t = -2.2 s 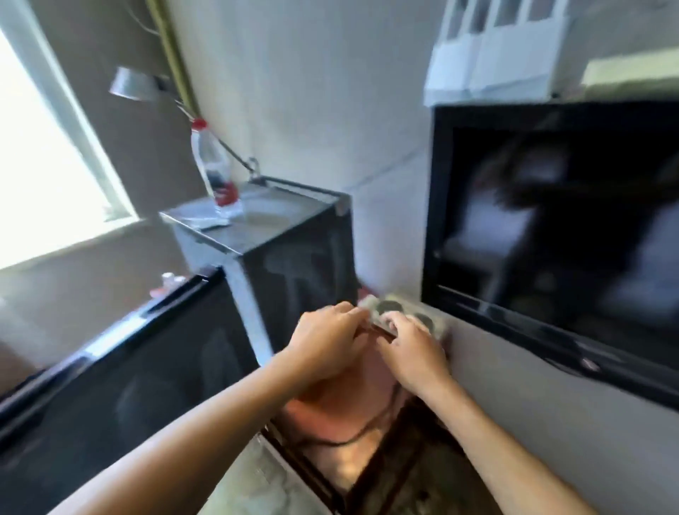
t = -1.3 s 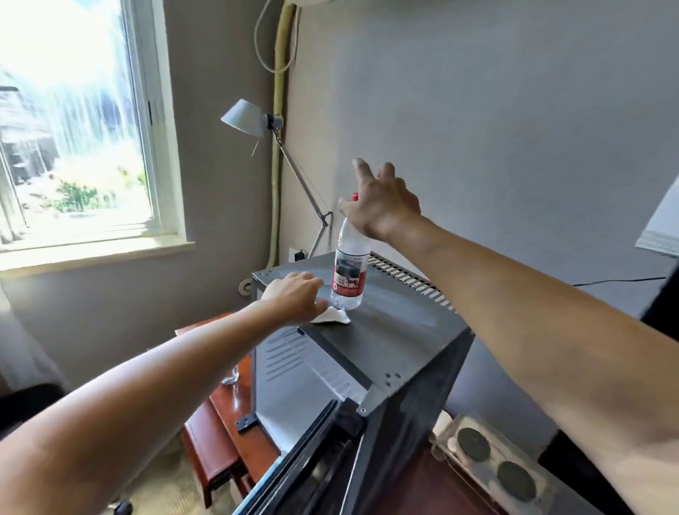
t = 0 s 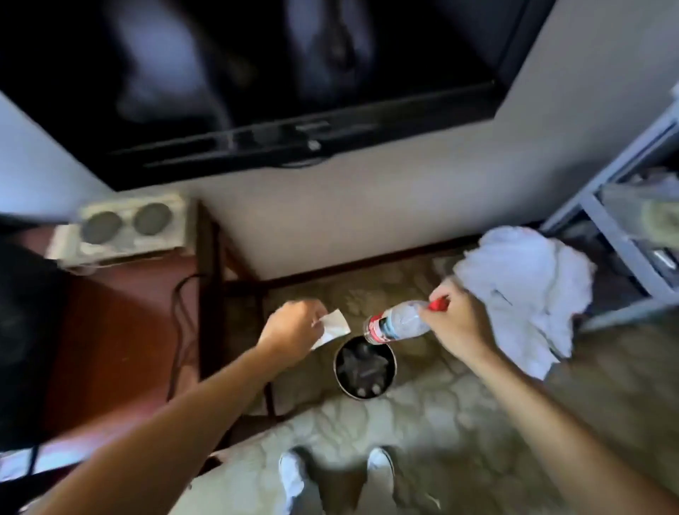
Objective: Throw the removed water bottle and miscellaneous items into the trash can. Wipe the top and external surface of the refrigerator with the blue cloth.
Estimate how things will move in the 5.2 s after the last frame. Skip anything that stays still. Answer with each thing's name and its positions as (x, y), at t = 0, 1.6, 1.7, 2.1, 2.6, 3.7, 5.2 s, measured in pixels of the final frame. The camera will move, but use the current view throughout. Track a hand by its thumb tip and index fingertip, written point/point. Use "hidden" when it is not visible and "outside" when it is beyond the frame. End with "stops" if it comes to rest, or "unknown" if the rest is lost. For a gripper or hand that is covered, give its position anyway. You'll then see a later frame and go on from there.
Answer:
left hand: (316, 325)/(327, 318) (325, 362)/(295, 331) (311, 383)/(265, 350) outside unknown

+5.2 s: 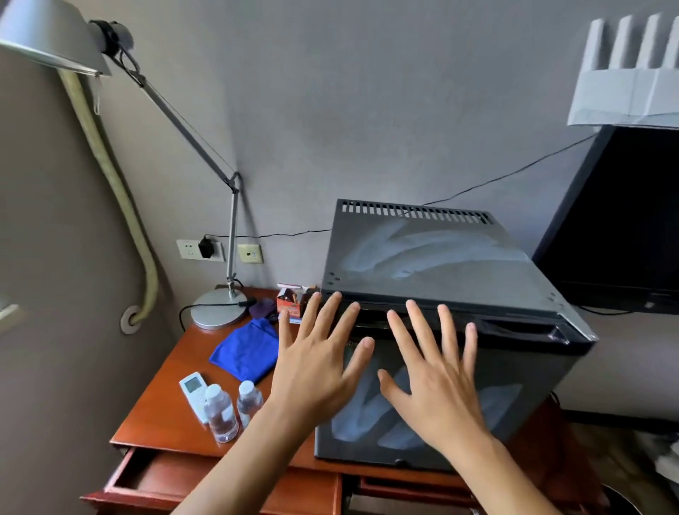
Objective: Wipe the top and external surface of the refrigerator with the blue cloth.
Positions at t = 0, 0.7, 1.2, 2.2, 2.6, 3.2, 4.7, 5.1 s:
black mini fridge door: (456, 382) (443, 344) stops
blue cloth: (248, 349) (248, 349) (247, 343) (349, 217) (626, 240) (528, 277) (546, 302) (487, 231)
left hand: (368, 340)/(356, 301) (261, 334)/(249, 311) (263, 361)/(268, 352) (363, 156)/(364, 162) (551, 228)/(560, 216) (500, 309)/(483, 310) (493, 310)/(474, 301) (413, 307)/(401, 295)
right hand: (382, 372)/(398, 313) (275, 364)/(250, 340) (258, 328)/(244, 316) (287, 235)/(374, 129) (600, 215)/(668, 145) (523, 293)/(522, 269) (527, 306)/(513, 270) (451, 223)/(460, 211)

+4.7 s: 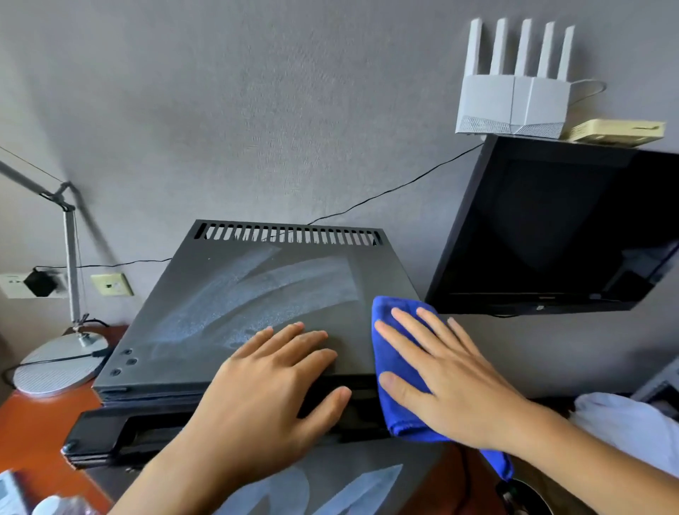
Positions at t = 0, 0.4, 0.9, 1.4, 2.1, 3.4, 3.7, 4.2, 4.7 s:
blue cloth: (412, 370) (370, 255) (369, 278) (360, 327) (301, 311) (262, 350) (341, 264) (208, 289) (245, 323)
left hand: (342, 394)/(331, 370) (236, 400)/(231, 372) (217, 406)/(208, 356) (205, 370)/(198, 324) (185, 355)/(196, 315) (173, 347)/(169, 300) (188, 349)/(174, 307) (178, 336)/(155, 281) (222, 290)/(222, 273)
right hand: (388, 379)/(382, 318) (326, 249)/(344, 231) (313, 276)/(326, 250) (288, 328)/(302, 281) (232, 315)/(249, 278) (190, 357)/(200, 296) (302, 246)/(329, 230) (162, 281)/(164, 257) (229, 309)/(238, 272)

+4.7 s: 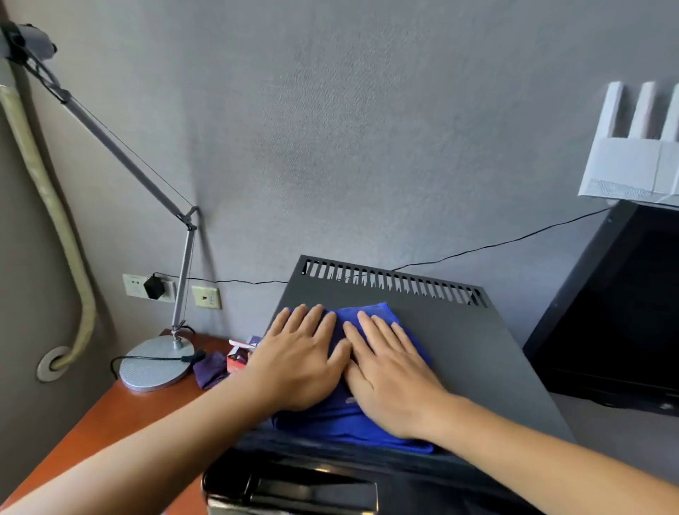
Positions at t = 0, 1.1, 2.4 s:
blue cloth: (355, 377) (511, 383) (561, 480)
left hand: (344, 342)/(332, 317) (519, 348)/(489, 324) (566, 413)/(542, 405)
right hand: (344, 360)/(348, 319) (515, 368)/(508, 330) (570, 445)/(563, 406)

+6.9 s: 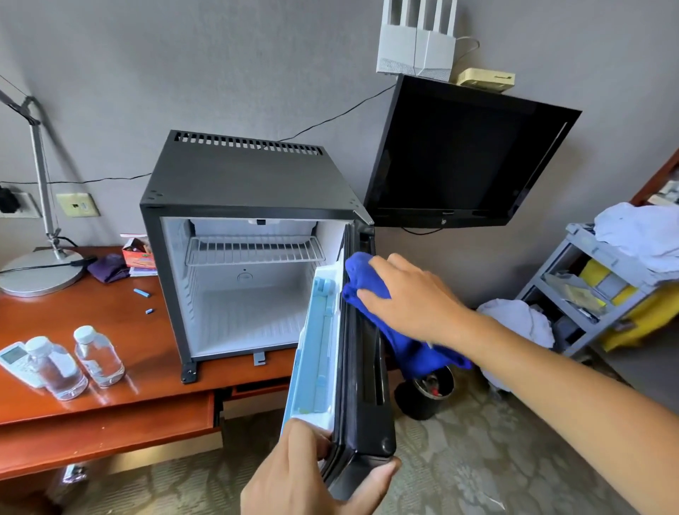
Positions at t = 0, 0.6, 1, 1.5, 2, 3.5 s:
black mini fridge door: hidden (337, 355) (326, 366) (335, 356) (329, 360) (365, 392)
blue cloth: hidden (394, 282) (363, 338) (371, 275) (395, 420) (386, 340)

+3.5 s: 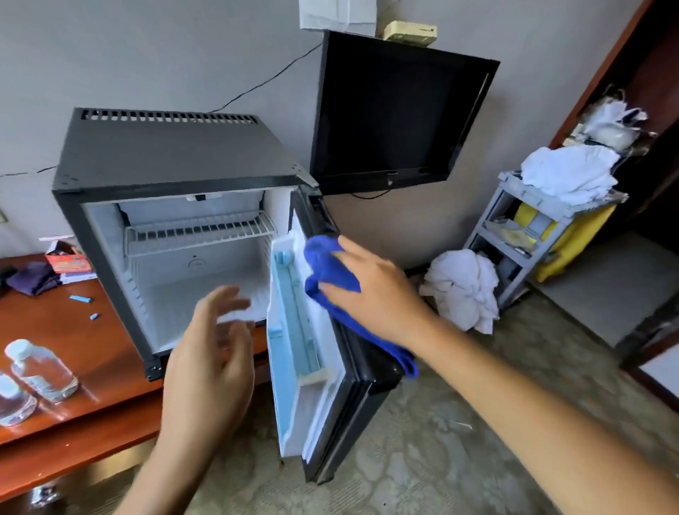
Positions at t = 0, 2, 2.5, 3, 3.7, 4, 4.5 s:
black mini fridge door: (329, 340) hidden hidden (273, 238) (258, 252) (263, 261) (257, 270)
blue cloth: (342, 289) (308, 191) (316, 196) (321, 217) (318, 221) (312, 222) (313, 214)
right hand: (321, 286)/(322, 258) (301, 160)/(304, 160) (314, 167)/(315, 165) (327, 197)/(329, 193) (296, 201)/(292, 177) (306, 220)/(278, 199) (316, 215)/(285, 194)

